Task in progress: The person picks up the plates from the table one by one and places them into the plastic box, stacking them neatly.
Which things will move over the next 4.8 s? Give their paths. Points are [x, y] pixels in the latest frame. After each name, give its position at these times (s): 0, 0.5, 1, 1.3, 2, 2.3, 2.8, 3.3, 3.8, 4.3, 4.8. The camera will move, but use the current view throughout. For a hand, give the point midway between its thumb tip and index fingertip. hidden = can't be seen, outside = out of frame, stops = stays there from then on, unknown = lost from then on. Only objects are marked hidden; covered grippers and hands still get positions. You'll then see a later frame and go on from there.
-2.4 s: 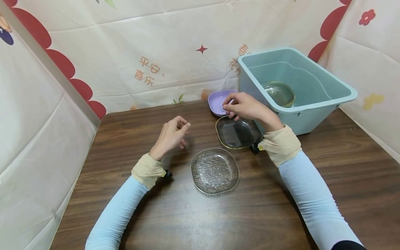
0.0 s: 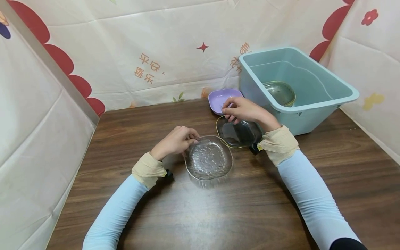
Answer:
clear textured plate: [208, 158] [201, 145] [198, 142] [198, 140] [199, 140] [202, 138] [209, 127] [217, 118] [232, 103] [250, 91] [273, 77]
left hand: [205, 141] [196, 130] [193, 125] [193, 123] [194, 123] [193, 120] [190, 115] [193, 118] stops
right hand: [228, 111] [220, 118] [213, 126] [211, 128] [212, 128] [214, 126] [221, 115] [230, 102] [246, 86] [263, 77] [287, 65]

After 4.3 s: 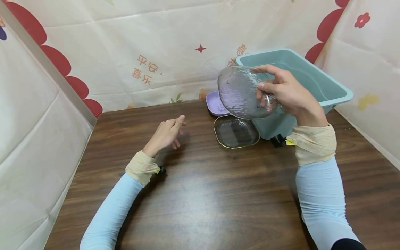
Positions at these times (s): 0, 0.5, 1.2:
clear textured plate: [247, 92] [269, 79] hidden
right hand: [259, 78] [283, 66] unknown

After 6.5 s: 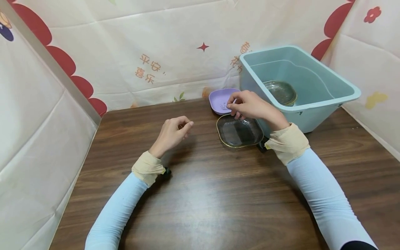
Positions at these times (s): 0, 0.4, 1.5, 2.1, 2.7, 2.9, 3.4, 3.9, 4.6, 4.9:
purple panda plate: [224, 101] [224, 101] [224, 101] [224, 101] [224, 102] [222, 102] [215, 101] [209, 104] [211, 118] [210, 122]

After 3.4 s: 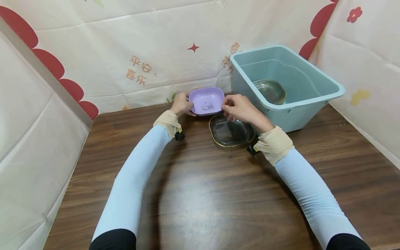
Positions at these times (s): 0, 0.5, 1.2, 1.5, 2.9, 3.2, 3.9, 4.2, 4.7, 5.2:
purple panda plate: [207, 101] [201, 104] [203, 119] [202, 122] [203, 120] [203, 120] [208, 110] [210, 107] [215, 101] [217, 97]
left hand: [199, 102] [193, 105] [192, 118] [192, 122] [190, 119] [192, 118] [187, 114] [188, 115] stops
right hand: [229, 108] [231, 109] [231, 98] [230, 97] [221, 112] [221, 111] [226, 102] [229, 98] [235, 91] [239, 85]

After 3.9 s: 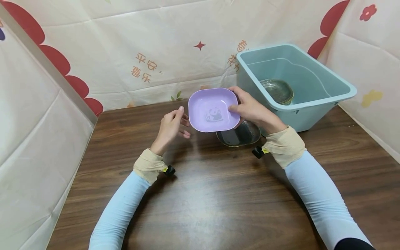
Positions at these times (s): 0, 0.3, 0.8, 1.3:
purple panda plate: [214, 110] [216, 107] [221, 101] [224, 97]
right hand: [233, 101] [236, 97] [242, 90] [247, 84]

